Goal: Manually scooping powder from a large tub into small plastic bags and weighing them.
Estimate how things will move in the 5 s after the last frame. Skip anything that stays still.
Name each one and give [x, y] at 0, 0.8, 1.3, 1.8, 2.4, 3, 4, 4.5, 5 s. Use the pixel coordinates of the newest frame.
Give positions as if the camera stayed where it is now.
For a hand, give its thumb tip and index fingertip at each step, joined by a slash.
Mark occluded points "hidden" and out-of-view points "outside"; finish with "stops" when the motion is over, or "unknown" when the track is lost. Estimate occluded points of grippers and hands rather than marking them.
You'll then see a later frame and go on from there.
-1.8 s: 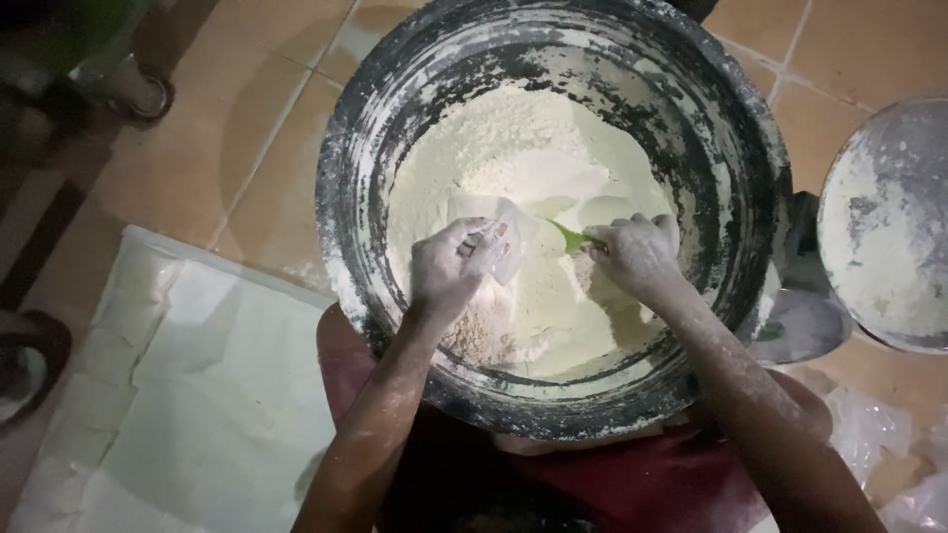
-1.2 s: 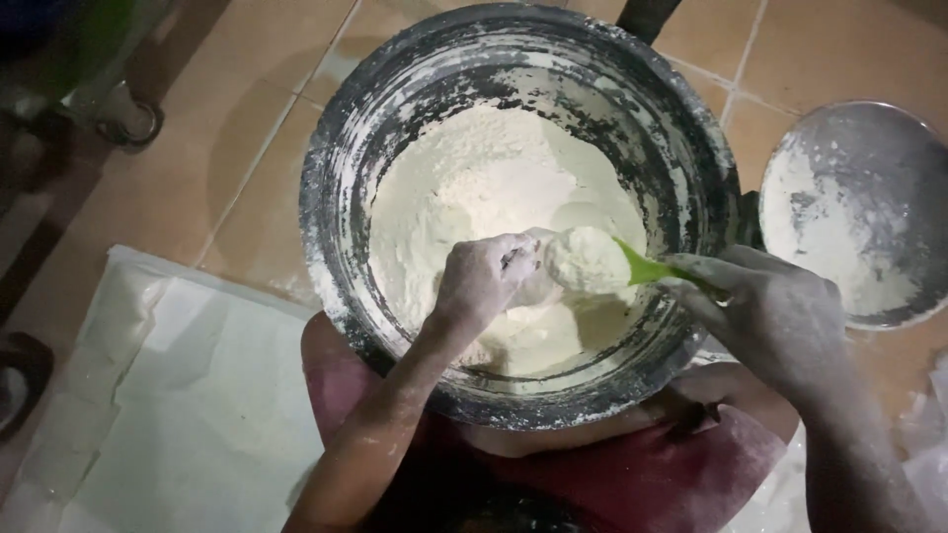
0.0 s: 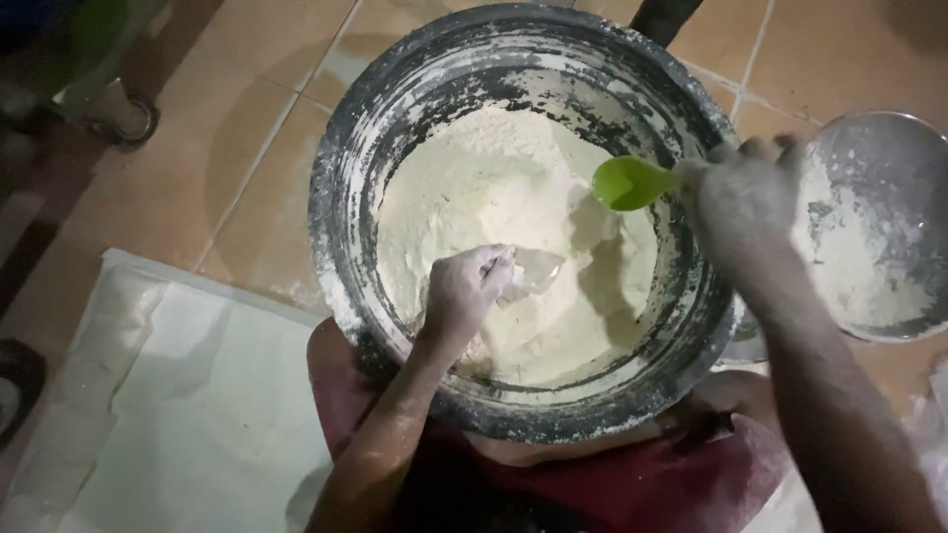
green plastic scoop: [667, 181] [657, 253] [646, 260] [633, 269] [624, 265] [719, 289] [637, 270] [596, 278] [622, 248]
small clear plastic bag: [526, 274] [542, 277] [519, 279] [531, 268] [528, 269] outside [899, 240] stops
left hand: [512, 260]/[508, 255] [511, 275]/[513, 257] [517, 274]/[513, 266] [509, 263]/[504, 265] [541, 255]/[527, 262] outside [578, 211]/[564, 180] [489, 236]/[484, 209] [502, 228]/[501, 206]
right hand: [691, 194]/[704, 189] [682, 266]/[687, 243] [562, 268]/[567, 284] [702, 256]/[696, 276] [572, 273]/[575, 272] outside [683, 292]/[685, 282] [620, 287]/[619, 276] [641, 275]/[649, 255]

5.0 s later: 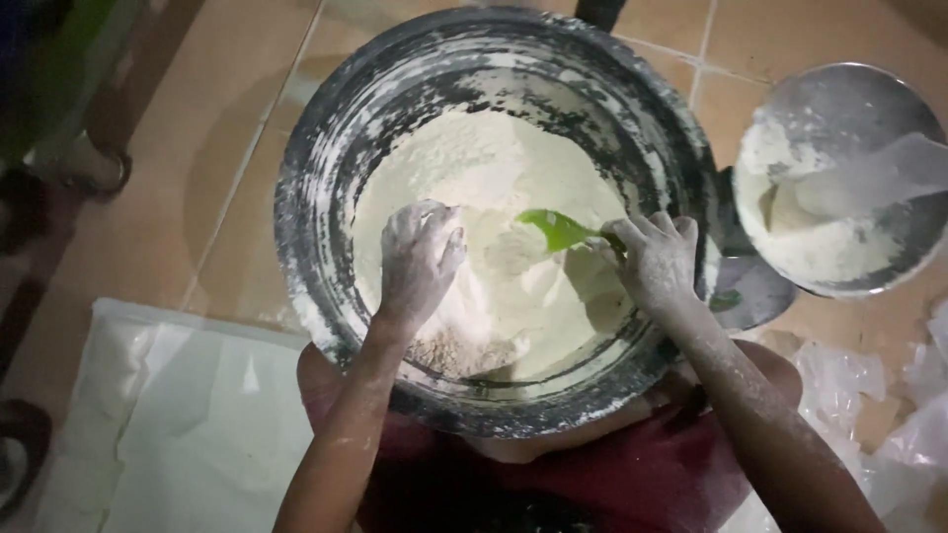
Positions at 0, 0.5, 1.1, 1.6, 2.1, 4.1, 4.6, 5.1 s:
green plastic scoop: [581, 234] [704, 238] outside [711, 245] [608, 247] stops
small clear plastic bag: [847, 185] [847, 185] [868, 185] [905, 177] [884, 180] outside outside hidden
left hand: [461, 232]/[457, 211] [549, 194]/[558, 163] [857, 84]/[855, 82] outside [870, 137]/[880, 76] outside/[301, 517] outside outside
right hand: [605, 258]/[610, 237] [752, 264]/[771, 243] outside [851, 240]/[861, 243] [844, 223]/[900, 183] outside/[300, 522] unknown

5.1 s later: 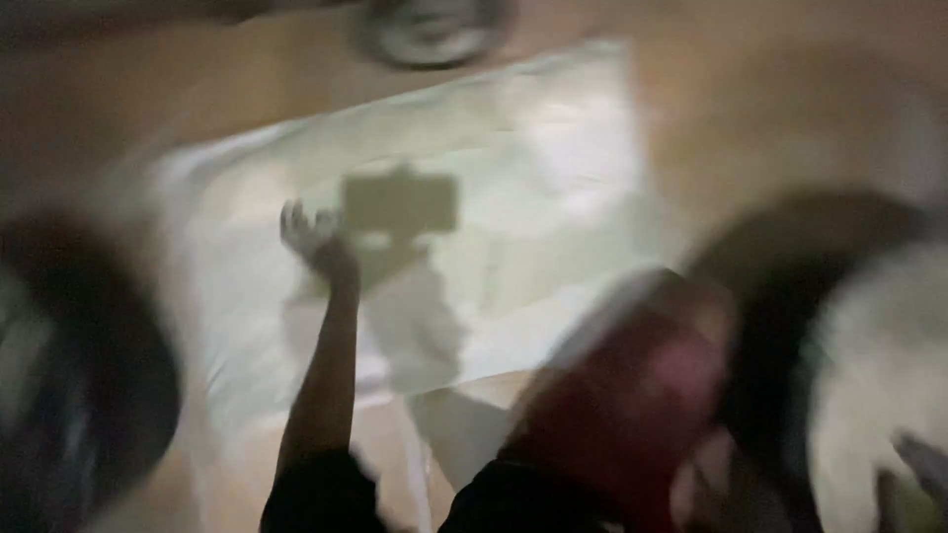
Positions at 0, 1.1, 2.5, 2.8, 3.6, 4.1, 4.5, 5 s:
green plastic scoop: outside outside outside outside outside [924, 486] [932, 486] [933, 477]
left hand: [329, 215]/[306, 204] outside outside outside outside outside outside outside
right hand: [875, 465]/[904, 449] outside outside outside outside outside outside [876, 427]/[884, 440]

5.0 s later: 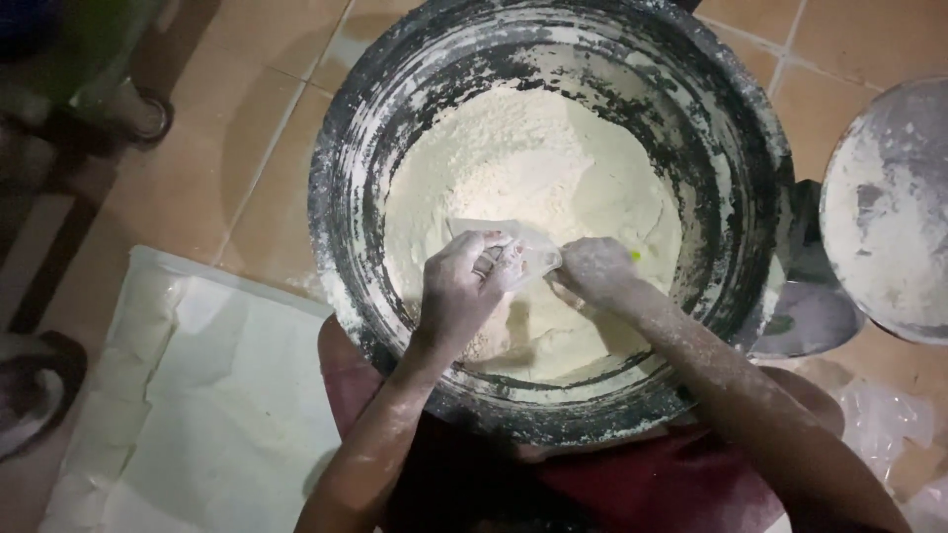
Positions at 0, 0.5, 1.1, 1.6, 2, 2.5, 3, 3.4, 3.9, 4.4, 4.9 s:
green plastic scoop: [613, 261] [729, 282] [633, 232] [586, 260] [701, 272] [595, 286] [624, 280] [599, 249] [593, 281] [623, 281] [623, 281]
small clear plastic bag: [518, 255] [566, 270] [532, 286] [548, 276] [561, 286] [550, 290] [533, 287] [543, 278] [555, 268] [612, 253] outside
left hand: [517, 254]/[504, 245] [550, 266]/[542, 249] [525, 287]/[524, 275] [537, 266]/[533, 258] [527, 270]/[525, 265] [518, 279]/[513, 264] [512, 280]/[509, 260] [509, 283]/[514, 267] [516, 276]/[522, 269] [618, 204]/[589, 218] outside
right hand: [564, 272]/[578, 271] [742, 316]/[749, 279] [568, 268]/[582, 285] [649, 280]/[642, 296] [700, 284]/[735, 272] [598, 294]/[617, 301] [633, 305]/[627, 284] [546, 279]/[550, 293] [594, 299]/[578, 267] [730, 298]/[730, 307] outside

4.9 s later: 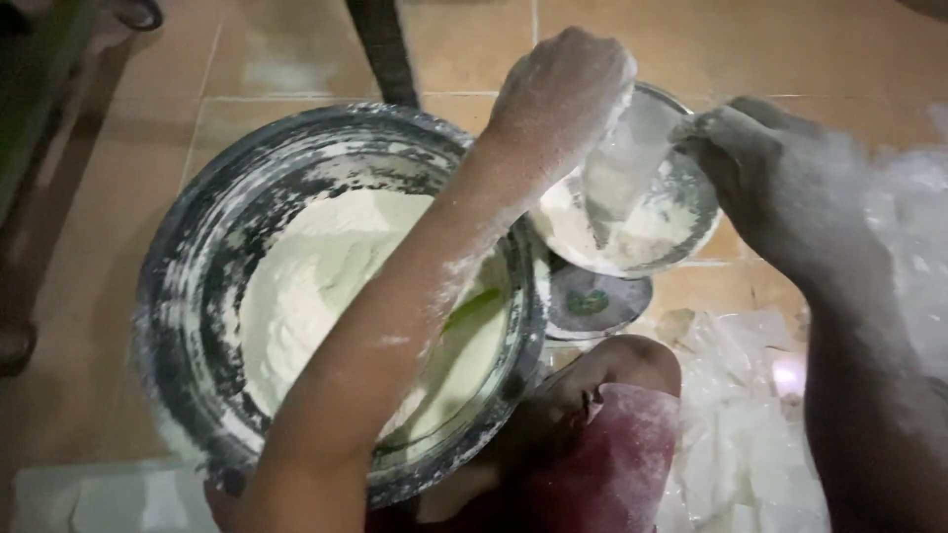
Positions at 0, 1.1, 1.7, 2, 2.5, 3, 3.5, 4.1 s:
green plastic scoop: [465, 311] [439, 321] [481, 287] [665, 167] [720, 108] [494, 283] [502, 296] [502, 296]
small clear plastic bag: [625, 163] [647, 164] [647, 164] [647, 164] [621, 168] [629, 163] [617, 175] [492, 146]
left hand: [604, 92]/[586, 98] [323, 331]/[315, 306] [351, 318]/[347, 292] [478, 192]/[485, 167] [599, 66]/[617, 53] [615, 66]/[620, 49] [594, 144]/[601, 135] [429, 161]/[433, 134]
right hand: [696, 147]/[697, 138] [454, 324]/[448, 308] [497, 297]/[504, 284] [697, 184]/[718, 176] [740, 110]/[768, 104] [514, 285]/[518, 278] [619, 201]/[643, 172] [554, 133]/[564, 128]

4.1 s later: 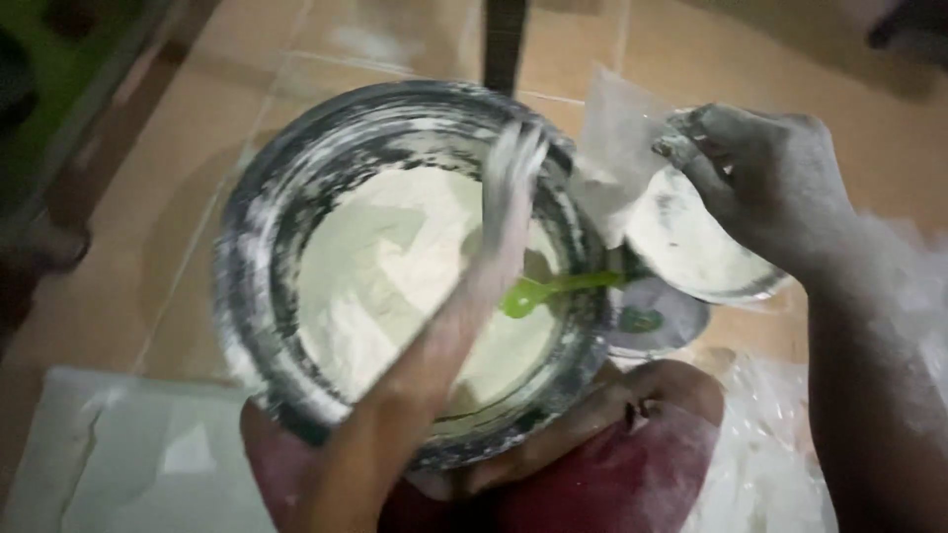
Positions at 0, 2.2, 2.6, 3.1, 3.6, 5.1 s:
small clear plastic bag: [616, 155] hidden hidden hidden hidden [95, 445]
left hand: [535, 162]/[538, 138] [229, 475]/[204, 477] [314, 392]/[308, 369] [757, 481]/[761, 453] [785, 498]/[783, 477] [400, 343]/[390, 330]
right hand: [677, 155]/[686, 152] [372, 528]/[355, 517] [665, 467]/[664, 456] outside [782, 530]/outside [453, 380]/[459, 353]

